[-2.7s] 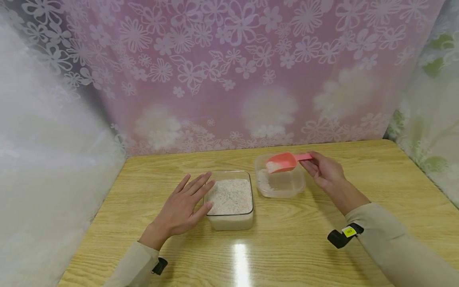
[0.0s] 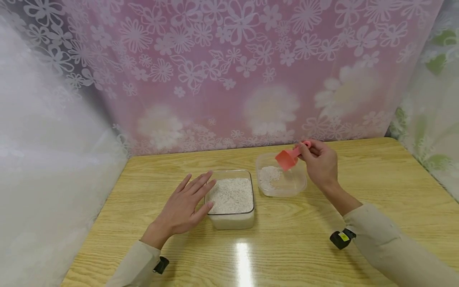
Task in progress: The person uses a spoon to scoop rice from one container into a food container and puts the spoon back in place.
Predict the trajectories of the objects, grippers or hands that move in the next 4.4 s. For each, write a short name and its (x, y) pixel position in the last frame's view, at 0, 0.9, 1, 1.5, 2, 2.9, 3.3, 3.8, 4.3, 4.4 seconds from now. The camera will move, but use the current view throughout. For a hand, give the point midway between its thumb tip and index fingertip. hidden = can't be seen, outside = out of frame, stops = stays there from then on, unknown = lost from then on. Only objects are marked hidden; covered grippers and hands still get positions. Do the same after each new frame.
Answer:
pink plastic scoop: (290, 157) (283, 150) (278, 153) (253, 175) (242, 189) (235, 195) (236, 192) (241, 188) (245, 185) (246, 183)
right hand: (303, 144) (309, 134) (306, 135) (277, 154) (261, 168) (255, 177) (259, 175) (266, 172) (272, 169) (273, 168)

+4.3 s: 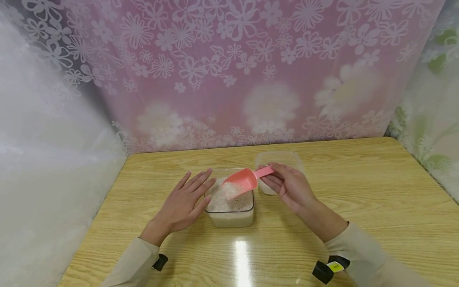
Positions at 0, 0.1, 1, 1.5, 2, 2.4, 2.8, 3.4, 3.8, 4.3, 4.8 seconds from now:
pink plastic scoop: (247, 179) (247, 178) (263, 164) (285, 151) (298, 150) (300, 151) (300, 150) (303, 146) stops
right hand: (273, 164) (275, 163) (290, 151) (311, 142) (324, 142) (326, 142) (327, 140) (331, 136) (335, 135) (336, 133) (328, 133)

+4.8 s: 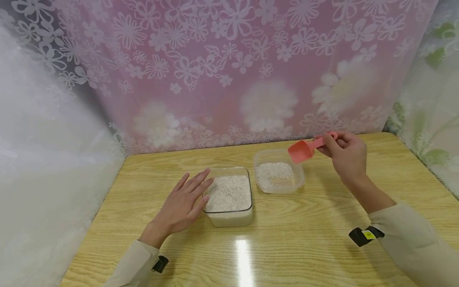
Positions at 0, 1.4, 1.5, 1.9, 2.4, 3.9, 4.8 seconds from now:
pink plastic scoop: (305, 149) (266, 163) (260, 170) (247, 183) (237, 195) (235, 191) (249, 175)
right hand: (328, 137) (296, 145) (288, 149) (265, 162) (254, 177) (262, 173) (277, 160)

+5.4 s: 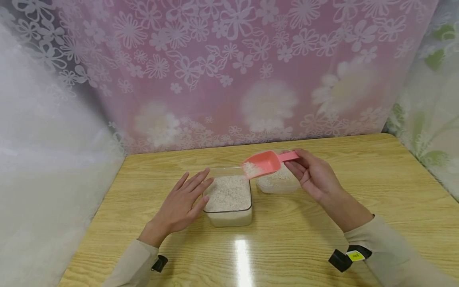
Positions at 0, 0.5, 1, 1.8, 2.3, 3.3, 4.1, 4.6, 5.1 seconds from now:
pink plastic scoop: (268, 163) (291, 161) (290, 165) (292, 163) (295, 162) (300, 160) (280, 157) (249, 173) (242, 174)
right hand: (298, 150) (318, 152) (316, 154) (319, 151) (320, 148) (315, 147) (310, 140) (271, 155) (249, 168)

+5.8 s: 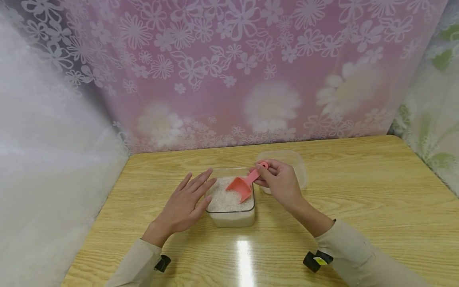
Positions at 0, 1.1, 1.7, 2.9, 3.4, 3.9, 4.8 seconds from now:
pink plastic scoop: (243, 185) (243, 182) (254, 169) (301, 167) (297, 174) (302, 172) (311, 170)
right hand: (260, 165) (268, 165) (281, 155) (329, 156) (325, 162) (330, 158) (340, 153)

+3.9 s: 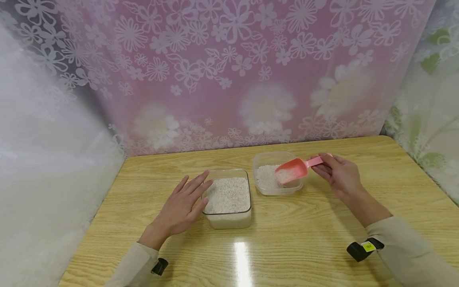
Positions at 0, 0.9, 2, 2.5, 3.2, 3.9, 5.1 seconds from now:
pink plastic scoop: (296, 169) (305, 166) (303, 159) (302, 154) (244, 182) (228, 195) (234, 191)
right hand: (323, 155) (331, 149) (324, 146) (330, 143) (268, 162) (245, 177) (260, 174)

